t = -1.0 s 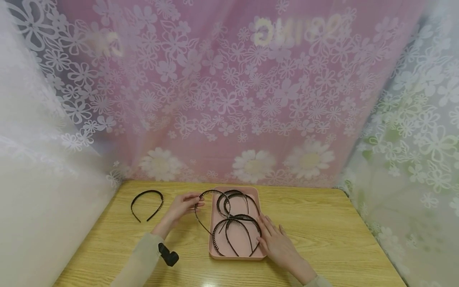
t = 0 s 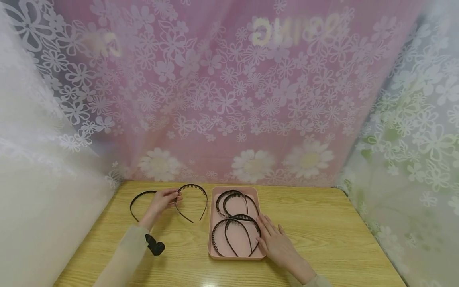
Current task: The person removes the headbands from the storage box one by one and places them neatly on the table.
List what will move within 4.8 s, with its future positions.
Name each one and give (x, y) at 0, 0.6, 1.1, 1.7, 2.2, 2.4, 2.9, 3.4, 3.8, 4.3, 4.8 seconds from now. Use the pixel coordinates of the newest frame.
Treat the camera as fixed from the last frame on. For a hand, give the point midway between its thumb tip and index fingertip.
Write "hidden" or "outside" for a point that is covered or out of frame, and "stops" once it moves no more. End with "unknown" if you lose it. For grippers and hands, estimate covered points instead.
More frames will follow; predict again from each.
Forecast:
left hand: (183, 190) (184, 193) (183, 194) (183, 195) (184, 193) (185, 189) (193, 188) (202, 194) (214, 198) (230, 210) (231, 217)

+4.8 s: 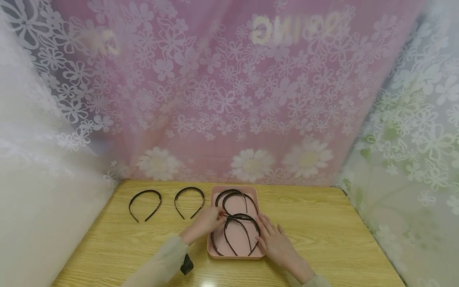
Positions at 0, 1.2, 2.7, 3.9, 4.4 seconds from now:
black toothed headband: (231, 236) (233, 235) (228, 225) (222, 215) (209, 214)
left hand: (230, 216) (233, 217) (224, 206) (216, 196) (203, 196)

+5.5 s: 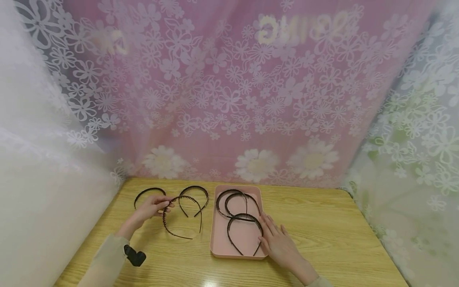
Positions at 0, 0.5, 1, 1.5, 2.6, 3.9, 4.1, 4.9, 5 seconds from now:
black toothed headband: (182, 217) (163, 231) (149, 244) (140, 245) stops
left hand: (177, 199) (162, 210) (151, 220) (146, 224) (145, 222) (174, 202) (179, 202) (198, 197) (201, 195)

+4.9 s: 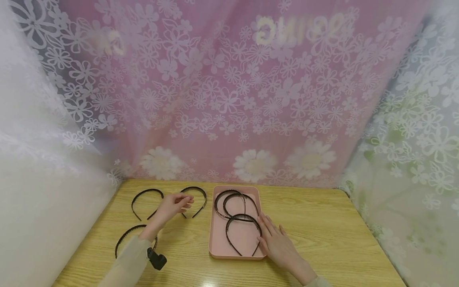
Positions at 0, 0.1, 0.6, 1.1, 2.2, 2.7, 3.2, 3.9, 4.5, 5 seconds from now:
left hand: (196, 198) (199, 196) (213, 189) (225, 187) (229, 198) (228, 201) (233, 196) (236, 185) (235, 185) (227, 188)

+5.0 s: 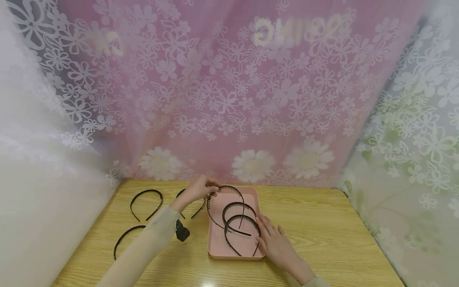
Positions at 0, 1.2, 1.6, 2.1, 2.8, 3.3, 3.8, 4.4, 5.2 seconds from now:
black toothed headband: (225, 208) (195, 216) (187, 222) (187, 235) (185, 245) stops
left hand: (226, 188) (197, 195) (192, 200) (191, 212) (192, 222) (191, 222) (192, 218) (195, 210) (214, 207)

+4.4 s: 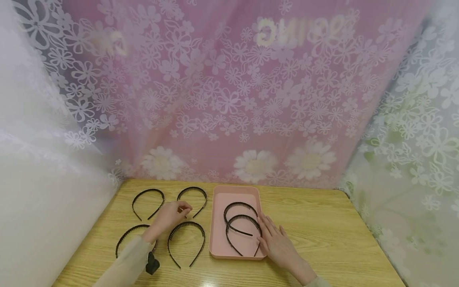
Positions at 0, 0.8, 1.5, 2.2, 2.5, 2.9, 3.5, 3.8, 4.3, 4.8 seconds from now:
left hand: (197, 210) (215, 207) (225, 214) (226, 216) unknown
right hand: (262, 226) (263, 227) (263, 227) (262, 227) (261, 224) (261, 205) (251, 194) (249, 194) (246, 201) (249, 204)

